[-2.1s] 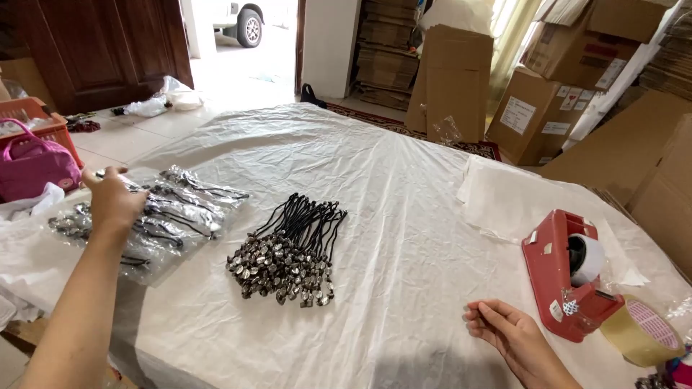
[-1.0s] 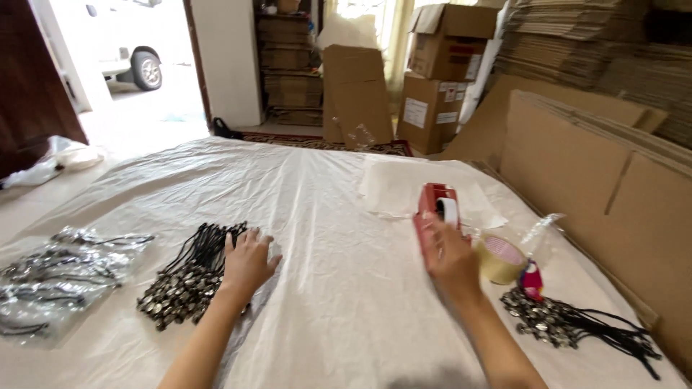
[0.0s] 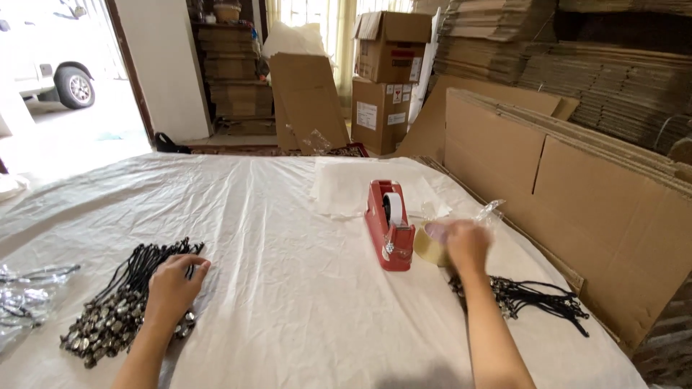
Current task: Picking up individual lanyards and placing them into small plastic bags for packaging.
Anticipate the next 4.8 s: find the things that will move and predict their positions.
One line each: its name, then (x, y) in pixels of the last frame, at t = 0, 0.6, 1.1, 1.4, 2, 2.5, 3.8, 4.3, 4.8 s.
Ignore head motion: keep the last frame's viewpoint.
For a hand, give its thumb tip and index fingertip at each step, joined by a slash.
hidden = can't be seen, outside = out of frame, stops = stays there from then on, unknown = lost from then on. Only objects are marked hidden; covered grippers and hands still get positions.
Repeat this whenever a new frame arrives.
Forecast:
narrow clear plastic bag: hidden (487, 217) (320, 190) (270, 243) (265, 279) (254, 296) (297, 251) (281, 269) (305, 256)
left hand: (208, 265)/(206, 265) (204, 261)/(202, 262) (254, 249)/(255, 242) (258, 246)/(247, 236) (229, 246)/(228, 240) (201, 242)/(199, 239) (225, 255)/(219, 251) (270, 263)/(264, 261) (285, 270)/(308, 291)
right hand: (448, 225)/(450, 245) (501, 230)/(500, 226) (351, 243)/(345, 238) (319, 284)/(311, 281) (295, 323)/(298, 316) (300, 340)/(300, 338) (360, 250)/(363, 241) (319, 283)/(318, 253) (314, 282)/(311, 280)

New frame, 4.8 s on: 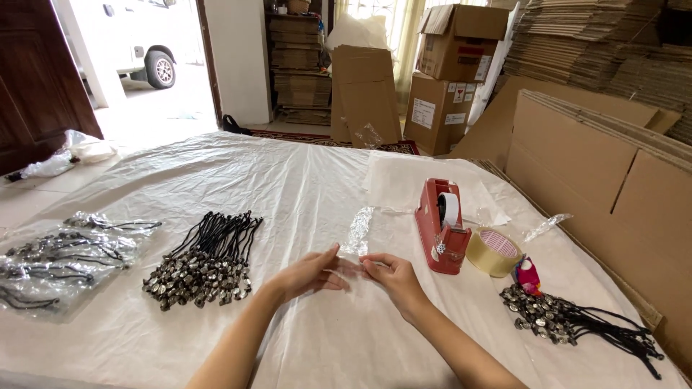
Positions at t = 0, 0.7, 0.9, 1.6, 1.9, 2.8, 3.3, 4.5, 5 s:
narrow clear plastic bag: (358, 236) (324, 263) (323, 260) (330, 271) (328, 270) (328, 266) (328, 271) (326, 277) (310, 274)
left hand: (339, 246)/(357, 269) (328, 252)/(287, 207) (330, 245)/(328, 233) (325, 248)/(321, 235) (326, 260)/(324, 242) (323, 239)/(317, 222) (329, 242)/(322, 225) (334, 239)/(333, 224) (267, 216)/(270, 209)
right hand: (364, 262)/(360, 260) (355, 294)/(332, 284) (354, 299)/(329, 285) (333, 317)/(322, 292) (330, 327)/(327, 299) (331, 326)/(319, 299) (334, 339)/(323, 305) (349, 351)/(328, 315) (345, 337)/(331, 296)

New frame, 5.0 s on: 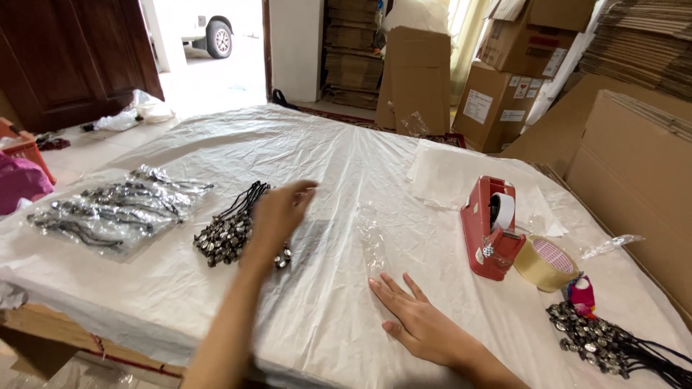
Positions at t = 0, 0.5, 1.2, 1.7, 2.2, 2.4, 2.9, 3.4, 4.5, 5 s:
narrow clear plastic bag: (374, 254) (379, 260) (375, 256) (375, 256) (375, 256) (375, 256) (375, 256) (375, 256) (362, 221) (370, 217)
black cord lanyard with metal beads: hidden (217, 237) (315, 220) (404, 292) (405, 286) (400, 286) (385, 277) (387, 281) (424, 296) (424, 298)
left hand: (315, 192)/(318, 185) (222, 257)/(222, 247) (326, 202)/(327, 184) (413, 273)/(428, 240) (393, 256)/(404, 238) (396, 250)/(401, 235) (386, 234)/(383, 222) (392, 244)/(391, 229) (373, 282)/(376, 246) (380, 263)/(384, 255)
right hand: (381, 322)/(370, 280) (394, 300)/(386, 259) (428, 278)/(415, 245) (413, 271)/(402, 262) (424, 259)/(406, 266) (416, 260)/(402, 264) (395, 238)/(391, 228) (394, 243)/(391, 236) (400, 257)/(401, 248) (386, 260)/(392, 243)

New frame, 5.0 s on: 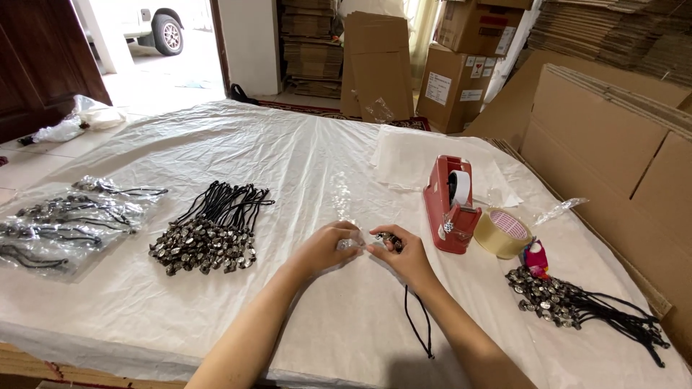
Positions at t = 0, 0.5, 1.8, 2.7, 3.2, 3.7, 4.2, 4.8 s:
narrow clear plastic bag: (344, 211) (359, 210) (324, 203) (316, 219) (326, 215) (330, 212) (327, 213) (322, 217)
black cord lanyard with metal beads: (407, 283) (409, 283) (460, 272) (420, 271) (420, 273) (423, 275) (417, 271) (403, 269)
left hand: (360, 254)/(363, 245) (362, 240)/(363, 234) (353, 223)/(348, 221) (367, 240)/(363, 234) (367, 239)/(367, 235) stops
right hand: (366, 250)/(370, 233) (374, 242)/(377, 234) (423, 244)/(405, 223) (391, 234)/(384, 223) (387, 238)/(381, 228) (384, 242)/(384, 232) stops

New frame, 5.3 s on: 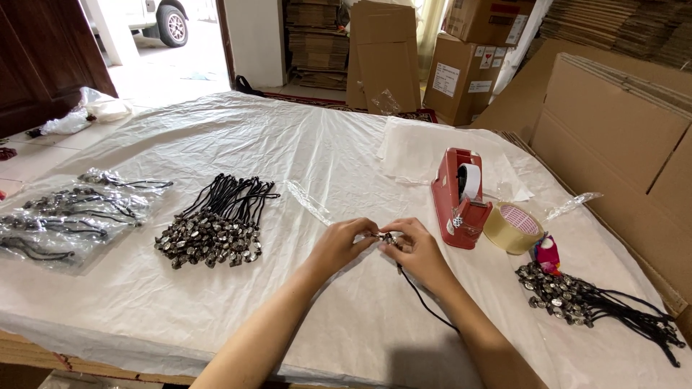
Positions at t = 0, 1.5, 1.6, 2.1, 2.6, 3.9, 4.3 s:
black cord lanyard with metal beads: (401, 268) (405, 267) (403, 266) (398, 252) (397, 255) (386, 239) (383, 238)

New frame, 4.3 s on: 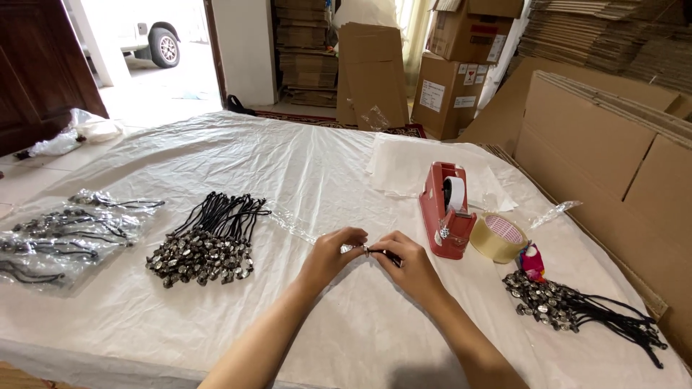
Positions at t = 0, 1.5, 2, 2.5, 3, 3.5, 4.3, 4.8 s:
narrow clear plastic bag: (308, 234) (303, 217) (358, 226) (358, 224) (371, 230) (374, 247) (349, 216) (335, 219)
black cord lanyard with metal beads: (373, 251) (358, 218) (359, 235) (350, 233) (378, 230) (383, 239) (374, 219) (369, 218)
left hand: (365, 251)/(366, 237) (354, 221)/(348, 207) (354, 220)/(352, 206) (353, 219)/(342, 204) (377, 226)/(378, 210) (389, 234)/(385, 220) (366, 216)/(369, 208) (370, 220)/(369, 210)
right hand: (373, 255)/(369, 249) (630, 355)/(593, 347) (359, 257)/(364, 238) (365, 250)/(370, 250) (376, 237)/(378, 229) (376, 241)/(377, 236) (402, 236)/(395, 209) (373, 243)/(390, 210)

